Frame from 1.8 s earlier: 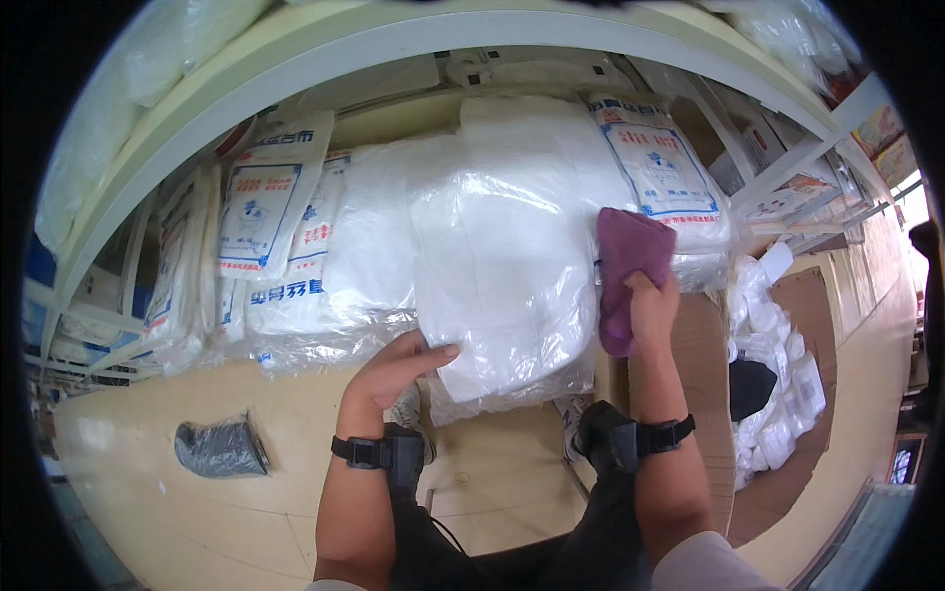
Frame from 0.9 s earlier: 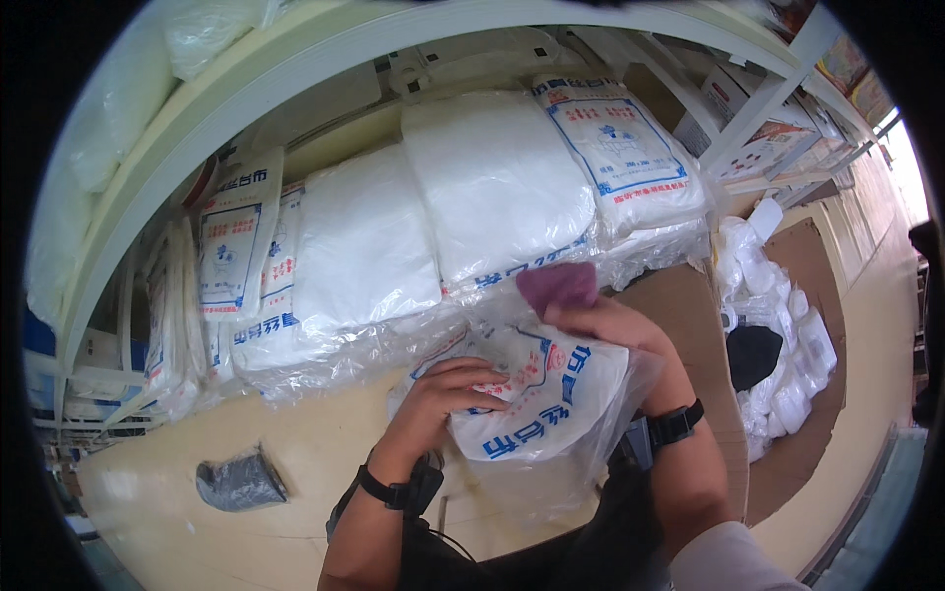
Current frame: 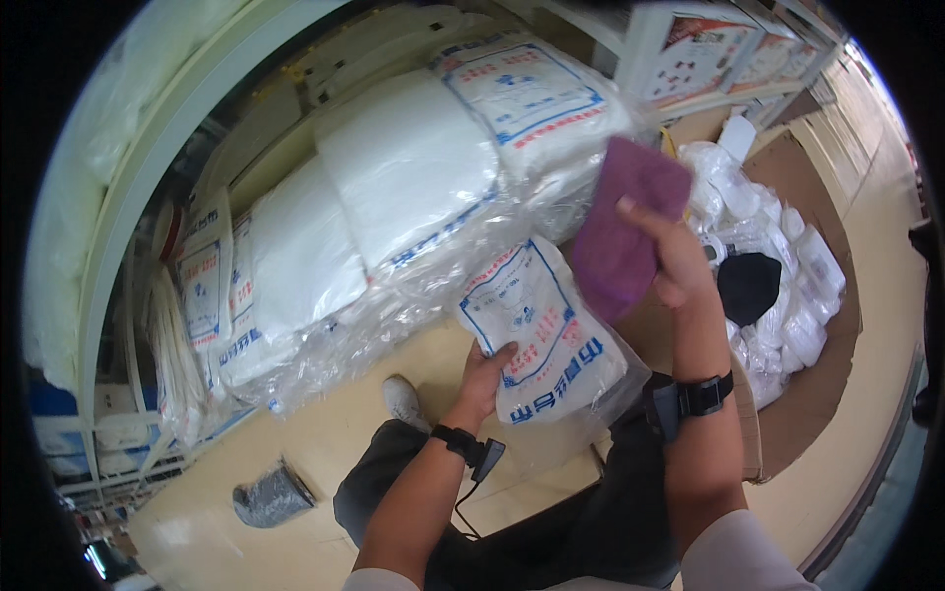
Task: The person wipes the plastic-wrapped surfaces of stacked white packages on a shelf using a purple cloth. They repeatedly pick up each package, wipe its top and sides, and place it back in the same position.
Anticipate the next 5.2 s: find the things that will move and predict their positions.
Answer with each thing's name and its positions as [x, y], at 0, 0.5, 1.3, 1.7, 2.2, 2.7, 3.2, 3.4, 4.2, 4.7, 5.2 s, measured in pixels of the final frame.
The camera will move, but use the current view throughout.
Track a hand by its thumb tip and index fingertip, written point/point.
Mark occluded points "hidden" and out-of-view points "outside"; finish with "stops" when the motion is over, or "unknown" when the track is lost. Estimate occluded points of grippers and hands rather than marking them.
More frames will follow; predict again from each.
purple cloth: [626, 225] [703, 214] [698, 188] [616, 179] [558, 162] [564, 159] [581, 164] [542, 181] [464, 219] [536, 194] [421, 292]
white plastic-wrapped tablecloth package: [540, 332] [533, 268] hidden hidden hidden hidden hidden hidden hidden hidden hidden
white plastic-wrapped tablecloth package: [409, 170] [409, 170] [409, 170] [409, 170] [409, 170] [394, 186] [393, 186] [388, 214] [394, 182] [407, 249] [373, 235]
left hand: [516, 347]/[507, 327] [494, 252]/[493, 244] [507, 263]/[505, 257] [433, 233]/[442, 220] [332, 252]/[326, 253] [372, 278]/[362, 312] [365, 274]/[366, 290] [371, 310]/[371, 300] [459, 341]/[461, 312] [365, 300]/[389, 288] [358, 309]/[384, 296]
right hand: [627, 204]/[619, 187] [703, 199]/[709, 195] [683, 177]/[695, 178] [595, 181]/[609, 165] [535, 156]/[547, 150] [537, 155]/[555, 145] [552, 168]/[579, 146] [534, 200]/[554, 174] [422, 276]/[433, 198] [513, 198]/[534, 170] [426, 343]/[377, 317]

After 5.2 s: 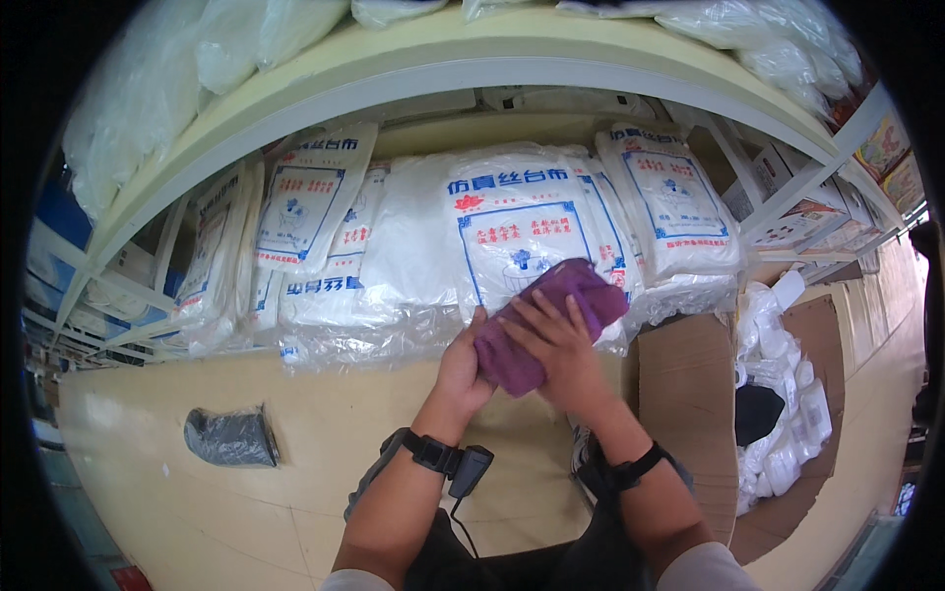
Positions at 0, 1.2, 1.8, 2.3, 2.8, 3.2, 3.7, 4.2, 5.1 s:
purple cloth: [549, 322] [640, 274] [620, 274] [616, 271] [615, 263] [550, 274] [547, 280] [567, 280] [536, 303]
white plastic-wrapped tablecloth package: [529, 254] [504, 250] [534, 279] [538, 316] [542, 335] [538, 349] [535, 352] [509, 335] [477, 305]
left hand: [476, 310]/[503, 309] [481, 316]/[476, 302] [495, 347]/[491, 332] [507, 367]/[506, 352] [501, 362]/[497, 350] [492, 354]/[487, 336] [484, 354]/[481, 329] [454, 329]/[458, 311] [421, 310]/[424, 296]
right hand: [529, 366]/[504, 326] [613, 294]/[638, 259] [606, 296]/[611, 257] [599, 291]/[607, 247] [603, 287]/[606, 239] [539, 304]/[511, 268] [537, 304]/[512, 274] [565, 305]/[547, 267] [542, 328]/[522, 289]

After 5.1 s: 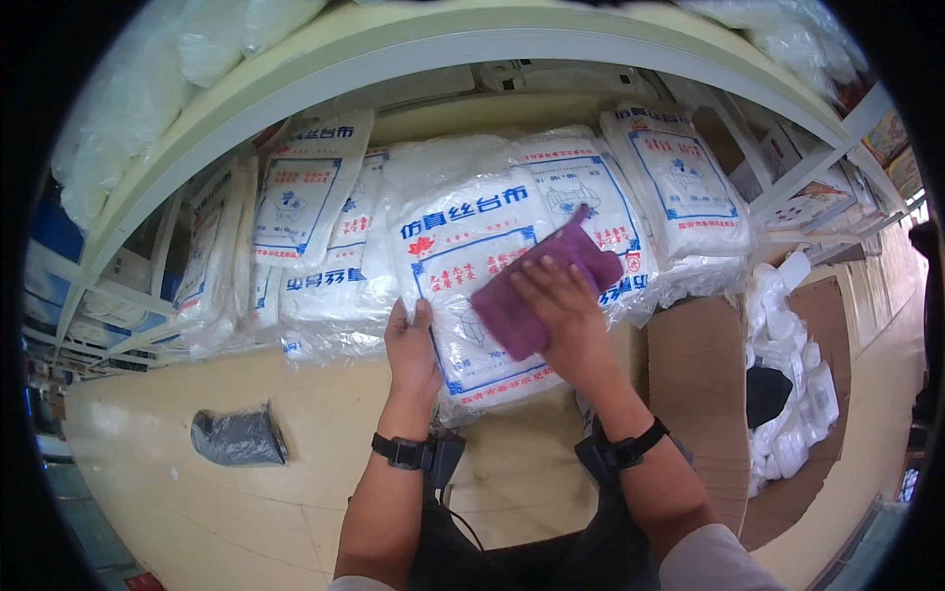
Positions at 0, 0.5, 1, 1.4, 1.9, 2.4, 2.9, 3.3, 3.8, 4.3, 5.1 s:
purple cloth: [543, 288] [503, 329] [658, 255] [679, 273] [573, 273] [515, 298] [603, 258] [553, 281] [531, 275] [696, 254] [636, 390]
white plastic-wrapped tablecloth package: [481, 293] [467, 255] [506, 226] [485, 255] [482, 252] [515, 266] [515, 278] [536, 329] [540, 345] [567, 300] [551, 409]
left hand: [423, 300]/[426, 286] [426, 284]/[439, 271] [454, 288]/[456, 283] [470, 305]/[470, 299] [491, 323]/[482, 300] [508, 337]/[496, 310] [484, 318]/[481, 307] [522, 365]/[516, 341] [504, 348]/[496, 334] [477, 352]/[486, 332] [506, 369]/[519, 354]
right hand: [550, 314]/[528, 274] [484, 382]/[466, 330] [594, 286]/[594, 250] [713, 255]/[713, 242] [586, 299]/[568, 255] [529, 318]/[507, 283] [606, 284]/[615, 235] [562, 296]/[545, 267] [543, 289]/[510, 263] [703, 257]/[693, 245] [628, 414]/[614, 373]

